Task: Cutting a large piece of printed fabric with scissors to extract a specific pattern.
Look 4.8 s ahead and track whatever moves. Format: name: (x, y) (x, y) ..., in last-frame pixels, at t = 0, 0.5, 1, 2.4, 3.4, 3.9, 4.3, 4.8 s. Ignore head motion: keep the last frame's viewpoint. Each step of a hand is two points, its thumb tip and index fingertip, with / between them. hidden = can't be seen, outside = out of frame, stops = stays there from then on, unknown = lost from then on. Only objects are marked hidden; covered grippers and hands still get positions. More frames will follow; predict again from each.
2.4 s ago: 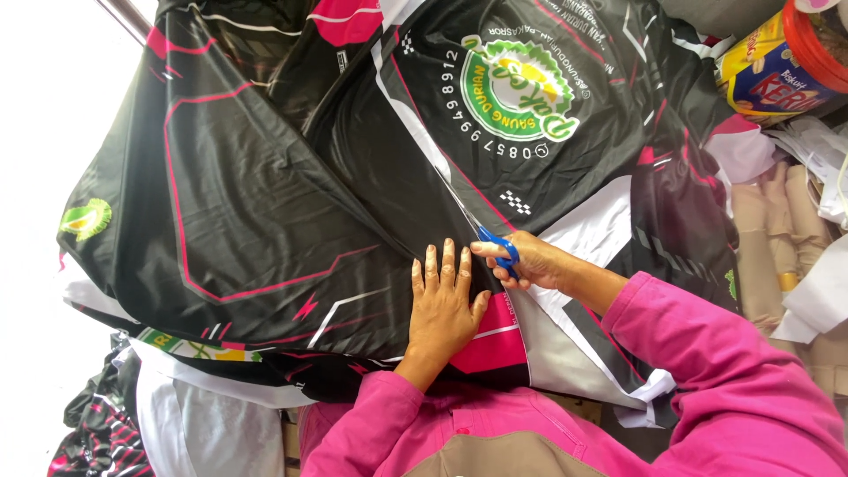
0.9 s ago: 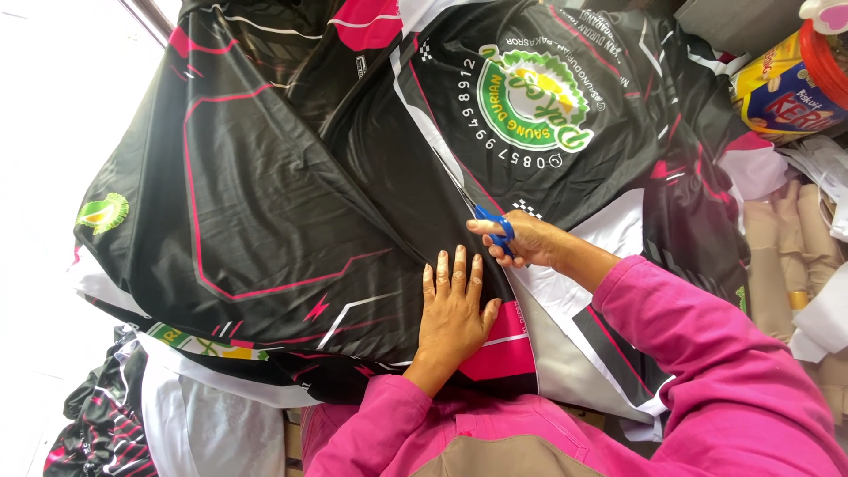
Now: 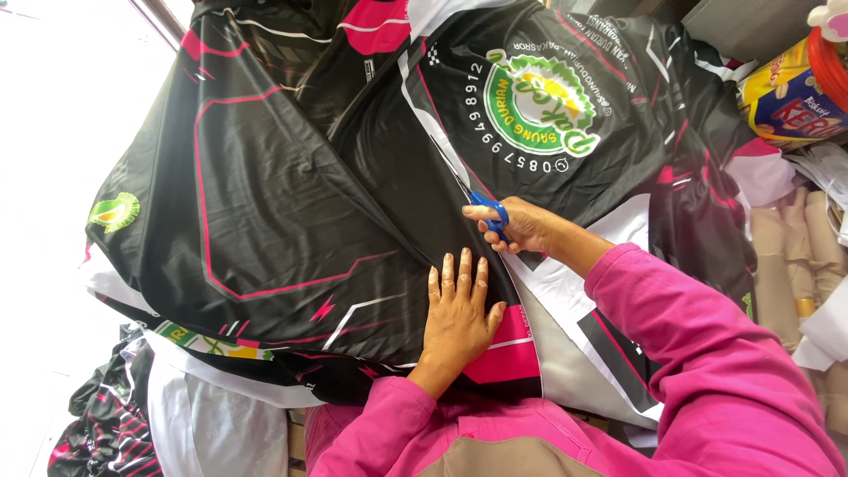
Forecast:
blue-handled scissors: (474, 197) (469, 190) (472, 194) (793, 292) (800, 289) stops
large black, pink and white printed fabric: (408, 193) (410, 193) (424, 196) (743, 434) (476, 224) (468, 211) (450, 245) (456, 274)
right hand: (463, 209)/(481, 228) (458, 203)/(477, 221) (458, 206)/(474, 224) (756, 324)/(788, 317) (752, 243)/(717, 247) unknown

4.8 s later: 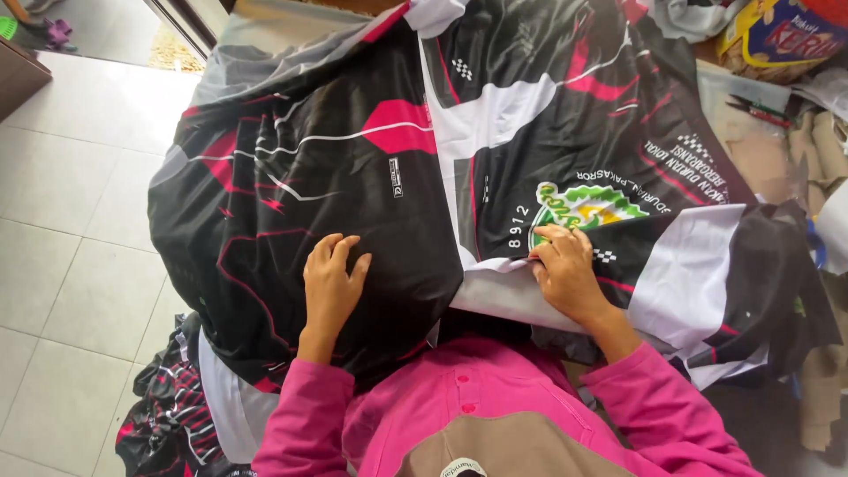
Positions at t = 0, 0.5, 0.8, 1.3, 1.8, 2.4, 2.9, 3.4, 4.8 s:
large black, pink and white printed fabric: (444, 199) (445, 193) (444, 192) (451, 193) (453, 168) (446, 154) (440, 113) (430, 104) (462, 148)
left hand: (367, 256)/(354, 241) (444, 299)/(438, 279) (461, 319)/(448, 310) (420, 324)/(424, 320) (311, 177)/(310, 171) (220, 92)/(221, 72) (166, 86)/(176, 83) (353, 75)/(348, 39) (473, 228)/(489, 207)
right hand: (530, 260)/(534, 256) (537, 322)/(530, 321) (498, 294)/(498, 279) (510, 301)/(510, 296) (512, 136)/(510, 137) (437, 3)/(431, 2) outside (418, 24)/(413, 6) (761, 279)/(760, 285)

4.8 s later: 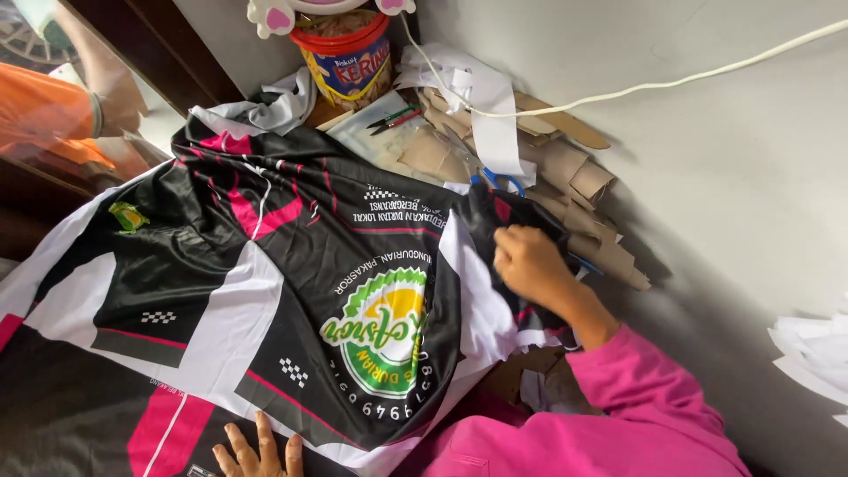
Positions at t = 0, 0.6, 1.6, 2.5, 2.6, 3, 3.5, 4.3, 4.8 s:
blue-handled scissors: (482, 174) hidden (424, 297) (391, 328) (388, 328) (385, 336) (423, 343) (351, 221) (366, 169)
large black, pink and white printed fabric: (252, 331) (252, 331) (252, 331) (252, 331) (252, 331) (252, 331) (252, 331) (251, 365) (232, 350)
left hand: (299, 445)/(289, 423) (301, 440)/(260, 414) (295, 439)/(261, 413) (281, 440)/(254, 413) (283, 436)/(256, 409) (282, 440)/(253, 415) (282, 446)/(254, 419) (132, 337)/(124, 342) (83, 303)/(85, 304)
right hand: (506, 249)/(509, 256) (474, 178)/(471, 172) (398, 265)/(395, 243) (420, 361)/(425, 330) (415, 359)/(422, 329) (418, 372)/(421, 333) (457, 364)/(470, 341) (384, 229)/(385, 219) (393, 176)/(393, 167)

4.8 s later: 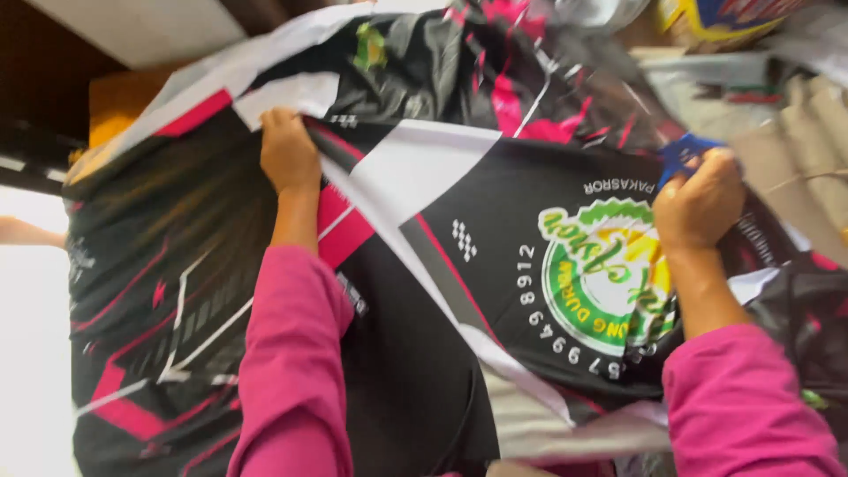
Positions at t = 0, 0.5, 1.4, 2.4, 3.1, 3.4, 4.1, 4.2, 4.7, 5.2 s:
blue-handled scissors: (676, 143) (614, 345) (560, 421) (588, 465) outside outside (523, 443) (522, 443) (527, 446) (506, 428)
large black, pink and white printed fabric: (384, 238) (391, 248) (406, 289) (400, 268) (397, 275) (406, 261) (423, 282) stops
left hand: (295, 118)/(295, 119) (428, 342)/(416, 300) outside (214, 417)/(183, 434) (418, 342)/(409, 310) (314, 272)/(289, 247) (291, 256)/(257, 237) stops
right hand: (692, 167)/(705, 158) (619, 391)/(620, 366) (588, 444)/(594, 445) outside outside outside outside outside outside (511, 476)/outside

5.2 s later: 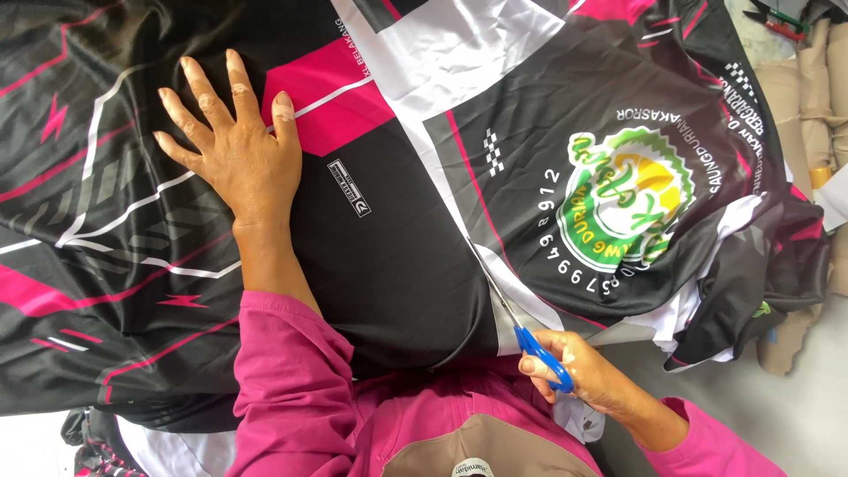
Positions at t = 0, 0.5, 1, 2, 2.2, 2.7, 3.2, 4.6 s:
blue-handled scissors: (515, 325) (511, 319) (508, 311) (485, 275) (484, 271) (477, 259) (471, 251) (459, 227)
large black, pink and white printed fabric: (424, 175) (423, 176) (425, 176) (415, 166) (416, 165) (412, 162) (407, 163) (385, 127)
left hand: (280, 98)/(228, 55) (280, 97)/(229, 53) (280, 96)/(230, 55) (280, 94)/(227, 53) (279, 93)/(226, 52) (279, 94)/(226, 53) (278, 93)/(226, 52) (359, 114)/(343, 64)
right hand: (519, 367)/(535, 373) (514, 359)/(529, 365) (507, 349)/(525, 357) (487, 314)/(508, 326) (482, 308)/(502, 317) (476, 295)/(497, 306) (470, 287)/(497, 297) (454, 260)/(482, 273)

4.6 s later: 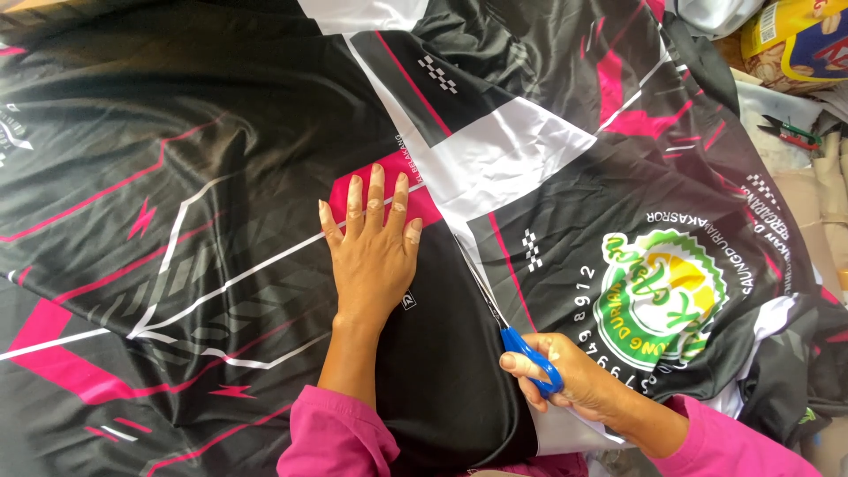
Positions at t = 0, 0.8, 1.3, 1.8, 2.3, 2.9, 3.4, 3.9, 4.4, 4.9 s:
blue-handled scissors: (502, 325) (488, 299) (483, 290) (478, 276) (469, 262) (459, 247) (454, 238) (514, 288) (696, 313) (697, 330)
left hand: (415, 220)/(403, 178) (416, 218)/(403, 177) (416, 219)/(402, 177) (415, 219)/(402, 178) (414, 219)/(401, 178) (415, 222)/(401, 178) (414, 221)/(402, 178) (416, 223)/(406, 181) (430, 368)/(430, 316) (398, 407)/(398, 347)
right hand: (499, 359)/(526, 373) (486, 333)/(507, 347) (479, 321)/(499, 337) (471, 302)/(486, 322) (464, 285)/(480, 308) (451, 265)/(467, 291) (447, 257)/(465, 282) (500, 312)/(512, 327) (667, 337)/(719, 306) (657, 285)/(706, 253)

